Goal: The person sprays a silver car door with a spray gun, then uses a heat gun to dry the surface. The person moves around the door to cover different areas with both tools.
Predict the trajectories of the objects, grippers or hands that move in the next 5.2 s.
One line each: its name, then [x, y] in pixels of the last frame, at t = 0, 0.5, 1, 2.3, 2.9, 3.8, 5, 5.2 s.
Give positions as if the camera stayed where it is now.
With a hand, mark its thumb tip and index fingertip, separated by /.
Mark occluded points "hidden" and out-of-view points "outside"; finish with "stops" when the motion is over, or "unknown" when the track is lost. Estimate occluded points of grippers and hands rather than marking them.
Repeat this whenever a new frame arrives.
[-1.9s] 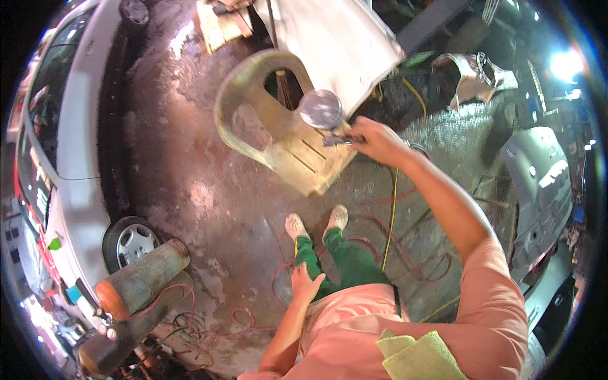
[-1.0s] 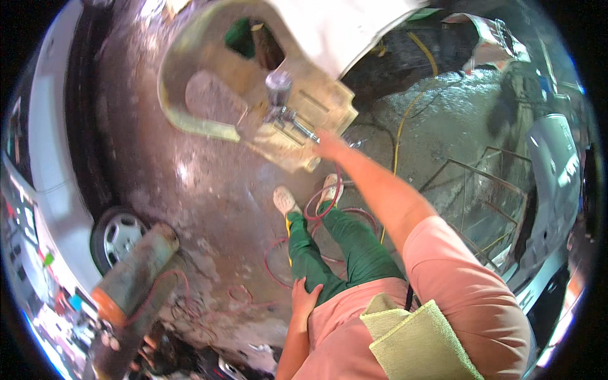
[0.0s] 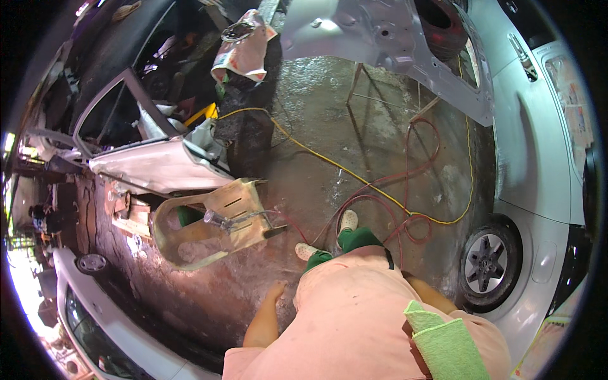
dark grey heat gun: hidden hidden hidden [237, 86] [236, 91] [218, 71] outside outside
left hand: [286, 280]/[283, 284] [323, 226]/[315, 224] [306, 230]/[318, 236] [281, 233]/[289, 237] [266, 220]/[272, 228] [230, 98]/[234, 95] outside outside
right hand: [392, 280]/[395, 277] [419, 220]/[418, 220] [409, 251]/[409, 252] [259, 110]/[259, 102] [244, 92]/[251, 94] [231, 99]/[236, 88] [321, 226]/[318, 227] [288, 203]/[292, 206]

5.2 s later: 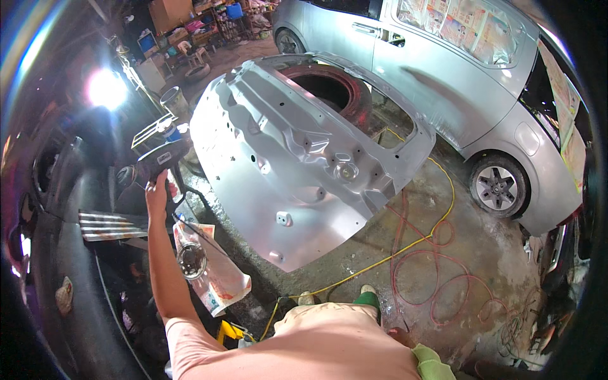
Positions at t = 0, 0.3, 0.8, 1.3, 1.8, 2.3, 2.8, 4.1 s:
dark grey heat gun: [158, 161] [157, 149] [158, 150] [169, 165] [162, 154] [167, 155] [168, 172] [296, 275]
left hand: [163, 172]/[166, 176] [164, 159]/[164, 167] [163, 159]/[163, 166] [172, 177]/[169, 181] [167, 161]/[166, 170] [173, 158]/[174, 170] [168, 180]/[165, 182] [288, 297]/[286, 283]
right hand: [386, 337]/[388, 334] [373, 343]/[374, 343] [367, 357]/[366, 356] [367, 347]/[367, 345] [363, 356]/[364, 354] [364, 362]/[365, 360] [365, 348]/[365, 348] [355, 355]/[355, 355]

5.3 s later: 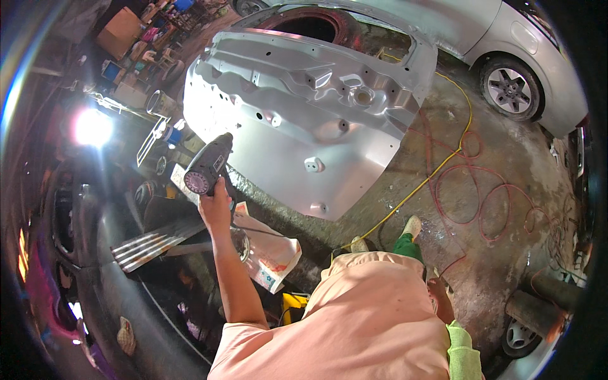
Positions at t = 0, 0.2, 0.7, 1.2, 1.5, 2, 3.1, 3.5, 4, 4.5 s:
dark grey heat gun: [209, 166] [225, 160] [200, 148] [233, 154] [285, 164] [289, 144] [224, 132] [208, 130] [193, 139] [179, 154]
left hand: [220, 178]/[221, 184] [235, 176]/[234, 179] [212, 161]/[210, 167] [236, 173]/[235, 181] [282, 185]/[277, 192] [272, 177]/[269, 192] [275, 146]/[270, 156] [227, 135]/[228, 140] [202, 149]/[200, 151] [188, 158]/[190, 167]
right hand: [427, 282]/[427, 280] [425, 282]/[425, 282] [421, 284]/[421, 280] [417, 285]/[417, 283] [414, 285]/[415, 284] [412, 281]/[412, 282] [415, 281]/[417, 280] [417, 286]/[418, 282] [424, 282]/[424, 280] [424, 282]/[424, 279]

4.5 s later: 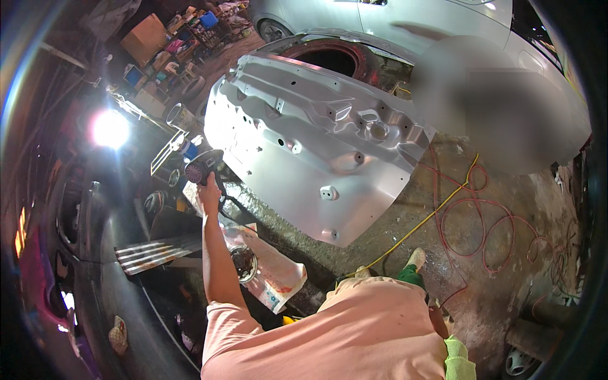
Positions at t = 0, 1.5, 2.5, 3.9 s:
dark grey heat gun: [203, 167] [221, 194] [364, 265] [461, 42]
left hand: [212, 172]/[212, 182] [225, 203]/[221, 207] [399, 275]/[387, 268] [357, 341]/[357, 340]
right hand: [426, 310]/[426, 308] [434, 306]/[434, 303] [408, 293]/[388, 267] [535, 75]/[520, 71]

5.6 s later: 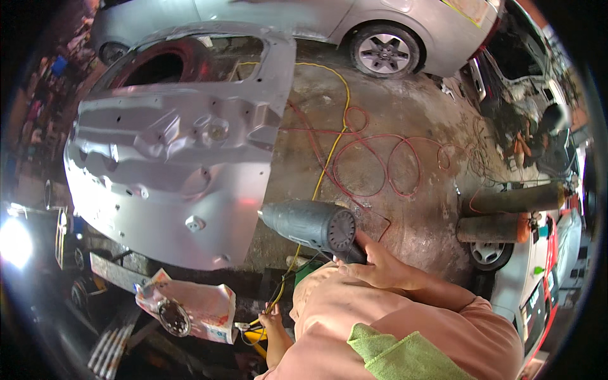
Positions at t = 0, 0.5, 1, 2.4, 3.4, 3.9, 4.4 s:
dark grey heat gun: [313, 226] [404, 130] [407, 57] outside outside outside [177, 3]
yellow extension cord: [297, 252] [316, 207] [323, 192] [320, 131] [317, 86] [316, 72] [279, 66]
left hand: [256, 313]/[263, 309] [279, 296]/[270, 291] [305, 246]/[296, 247] [330, 129]/[334, 133] [314, 70]/[310, 75] [298, 62]/[299, 67] [290, 54]/[289, 57]
right hand: [342, 269]/[335, 236] [417, 158]/[411, 150] [424, 77]/[416, 71] outside/[320, 1] outside outside outside/[187, 1]

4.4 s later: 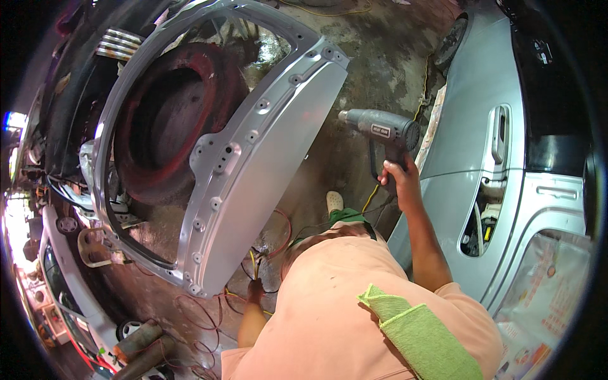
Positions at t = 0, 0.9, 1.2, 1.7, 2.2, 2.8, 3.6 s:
dark grey heat gun: [385, 129] [366, 51] [286, 118] [192, 299] [212, 323] [210, 270] [379, 63]
yellow extension cord: [253, 266] [278, 266] [277, 272] [253, 294] [250, 312] [247, 303] [284, 249]
left hand: [265, 286]/[260, 283] [283, 282]/[284, 283] [290, 284]/[288, 288] [291, 287]/[291, 289] [293, 294]/[295, 292] [292, 288]/[293, 287] [304, 264]/[298, 262]
right hand: [388, 163]/[389, 160] [381, 69]/[379, 74] [320, 147]/[323, 143] [220, 320]/[212, 296] [234, 332]/[221, 315] [240, 289]/[228, 268] [398, 96]/[394, 91]

